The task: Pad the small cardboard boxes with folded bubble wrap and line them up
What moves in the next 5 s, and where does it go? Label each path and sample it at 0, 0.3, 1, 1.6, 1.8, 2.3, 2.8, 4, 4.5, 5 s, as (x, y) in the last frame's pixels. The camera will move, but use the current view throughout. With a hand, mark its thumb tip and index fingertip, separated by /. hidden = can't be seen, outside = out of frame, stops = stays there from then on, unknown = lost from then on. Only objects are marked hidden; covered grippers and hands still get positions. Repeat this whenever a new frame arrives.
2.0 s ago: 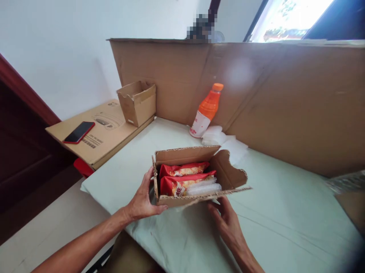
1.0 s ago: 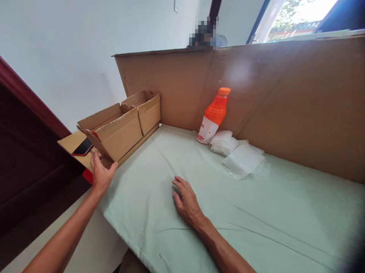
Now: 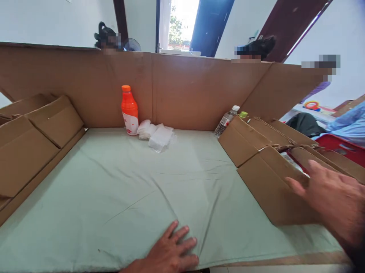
cardboard box with white and blue snack bags: (279, 186) (276, 188) (165, 190) (129, 157) (127, 158) (127, 155) (134, 152) stops
bubble wrap sheet: (161, 138) (161, 138) (161, 138) (161, 138) (161, 138) (173, 140) (186, 185) (177, 199) (175, 195) (177, 215)
left hand: (189, 272)/(200, 262) (164, 257)/(172, 236) (131, 221)/(127, 197) (123, 177)/(113, 173) (122, 178)/(114, 176) (122, 179)/(113, 176) (131, 203)/(122, 189) (165, 222)/(165, 198) (166, 206)/(167, 190) (166, 221)/(170, 205)
right hand: (285, 169)/(294, 165) (273, 183)/(276, 182) (200, 210)/(192, 201) (169, 160)/(163, 153) (171, 151)/(163, 144) (183, 147)/(180, 147) (202, 190)/(198, 191) (182, 212)/(177, 203) (181, 220)/(173, 210) (185, 220)/(181, 213)

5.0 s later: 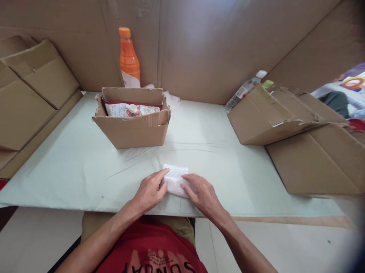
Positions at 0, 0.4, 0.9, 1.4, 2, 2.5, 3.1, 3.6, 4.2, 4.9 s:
bubble wrap sheet: (176, 180) (174, 181) (173, 188) (170, 185) (151, 96) (135, 114) (129, 118) (132, 118) (129, 117) (132, 118)
left hand: (165, 183)/(170, 171) (162, 181)/(162, 165) (166, 186)/(166, 160) (155, 192)/(167, 185) (145, 152)/(149, 143) (146, 157)/(151, 148) (146, 157)/(152, 150) (146, 156)/(153, 151) (147, 156)/(152, 152) (116, 149)/(119, 144)
right hand: (183, 183)/(180, 178) (176, 178)/(178, 174) (175, 180)/(177, 178) (172, 182)/(168, 159) (147, 92)/(149, 92) (137, 110)/(136, 110) (136, 121)/(139, 124) (138, 118)/(139, 119) (137, 116)/(138, 118) (186, 102)/(187, 105)

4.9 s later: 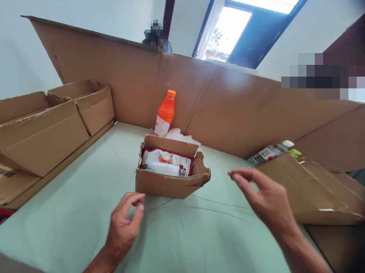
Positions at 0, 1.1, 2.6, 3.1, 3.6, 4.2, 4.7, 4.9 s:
cardboard box with white and blue snack bags: (169, 168) (116, 133) (113, 122) stops
cardboard box with purple-white tissue packs: (305, 190) (305, 190) (305, 190) (305, 190) (284, 185) (183, 206) (183, 200) (168, 176)
left hand: (140, 203)/(144, 196) (121, 167)/(114, 156) (124, 156)/(125, 148) (173, 217)/(172, 200) outside (157, 236)/(149, 205) (159, 227)/(154, 208) (152, 200)/(145, 187)
right hand: (230, 174)/(228, 174) (123, 161)/(130, 143) (126, 220)/(129, 203) (247, 203)/(244, 191) (303, 191)/(303, 197) outside unknown

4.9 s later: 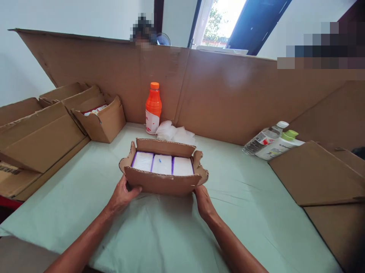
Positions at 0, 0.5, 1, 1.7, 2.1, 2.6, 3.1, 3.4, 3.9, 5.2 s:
cardboard box with purple-white tissue packs: (164, 168) (160, 169) (153, 166) (152, 161) (156, 162) (157, 161) (157, 160) (158, 161) (174, 155) (178, 147)
bubble wrap sheet: (184, 136) (183, 134) (207, 152) (211, 177) (211, 177) (211, 181) (178, 217) (175, 219) (168, 225) (168, 225)
left hand: (141, 187)/(136, 177) (133, 183)/(131, 177) (134, 180)/(130, 176) (131, 178)/(127, 174) (135, 179)/(132, 170) (133, 180)/(132, 169) (132, 179)/(130, 169) (131, 179)/(129, 169) (148, 167)/(147, 159) (155, 161)/(148, 145)
right hand: (194, 179)/(185, 180) (168, 136)/(165, 135) (202, 163)/(209, 154) (181, 190)/(181, 175) (186, 192)/(186, 179) (211, 191)/(211, 189) (149, 239)/(149, 219) (190, 210)/(186, 201) (186, 181)/(188, 168) (195, 169)/(195, 159)

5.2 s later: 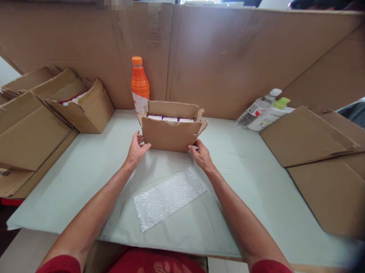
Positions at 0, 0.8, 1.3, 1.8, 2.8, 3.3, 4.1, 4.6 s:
bubble wrap sheet: (169, 198) (171, 178) (174, 178) (175, 178) (175, 181) (180, 98) (175, 116) (173, 118)
left hand: (149, 144)/(141, 130) (136, 174)/(136, 157) (161, 174)/(165, 166) (159, 175)/(164, 166) (148, 182)/(153, 176) (138, 113)/(142, 107) (162, 115)/(144, 125) (174, 100)/(166, 117)
right hand: (190, 147)/(190, 138) (201, 175)/(203, 169) (184, 190)/(178, 176) (190, 190)/(182, 178) (201, 188)/(199, 176) (223, 115)/(215, 111) (197, 117)/(194, 121) (186, 117)/(186, 122)

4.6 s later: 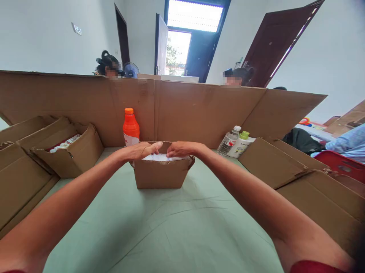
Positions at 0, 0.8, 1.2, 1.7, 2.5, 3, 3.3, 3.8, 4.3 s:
cardboard box with purple-white tissue packs: (162, 167) (170, 167) (132, 181) outside (65, 210) stops
cardboard box with white carton: (325, 203) (325, 203) (325, 203) (325, 203) (325, 203) (325, 203) (287, 207) (218, 214) (183, 207)
bubble wrap sheet: (161, 157) (168, 160) (168, 160) (168, 160) hidden hidden hidden hidden hidden
left hand: (161, 144)/(155, 156) (151, 183)/(144, 166) (106, 221)/(99, 199) (16, 263)/outside (120, 218)/(120, 204) outside outside (153, 246)/(153, 222) (146, 241)/(142, 207)
right hand: (172, 155)/(173, 159) (189, 176)/(189, 168) (159, 181)/(159, 174) (71, 209)/(74, 187) outside (301, 202)/(307, 199) unknown

